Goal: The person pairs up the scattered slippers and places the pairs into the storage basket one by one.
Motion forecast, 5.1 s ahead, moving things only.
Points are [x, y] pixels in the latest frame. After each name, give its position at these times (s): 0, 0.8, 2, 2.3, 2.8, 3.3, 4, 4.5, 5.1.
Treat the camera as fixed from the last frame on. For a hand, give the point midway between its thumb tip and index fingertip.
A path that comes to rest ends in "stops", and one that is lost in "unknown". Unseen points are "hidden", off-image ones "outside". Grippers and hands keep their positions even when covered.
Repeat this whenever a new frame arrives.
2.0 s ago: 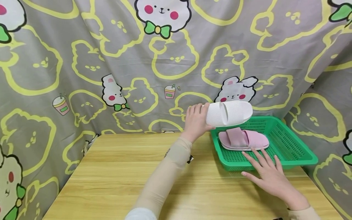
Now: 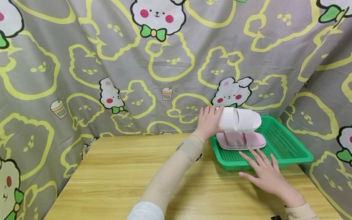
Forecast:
pair of white slippers: [237, 120] [241, 126] [243, 138] [244, 139] [243, 141] [244, 142] [245, 143] stops
left hand: [225, 119] [229, 123] [231, 134] [234, 135] [235, 138] [237, 139] [235, 141] [239, 141] [239, 138]

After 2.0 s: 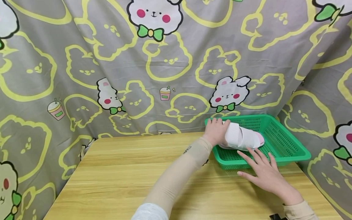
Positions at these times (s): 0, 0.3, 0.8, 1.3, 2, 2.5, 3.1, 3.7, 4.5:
pair of white slippers: [241, 137] [242, 138] [241, 140] [242, 141] [243, 142] [244, 143] [245, 144] [246, 145] [249, 146]
left hand: [229, 133] [232, 135] [233, 138] [235, 138] [233, 140] [237, 140] [237, 137] [236, 139] [240, 140]

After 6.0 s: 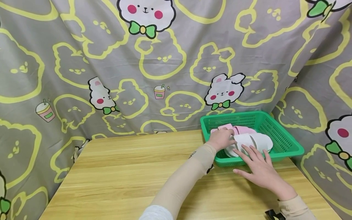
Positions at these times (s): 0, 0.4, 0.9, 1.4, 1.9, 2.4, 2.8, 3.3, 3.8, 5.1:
left hand: [237, 140] [236, 139] [236, 136] [236, 134] [233, 133] [229, 132] [225, 132] [219, 133] [213, 135] [185, 140]

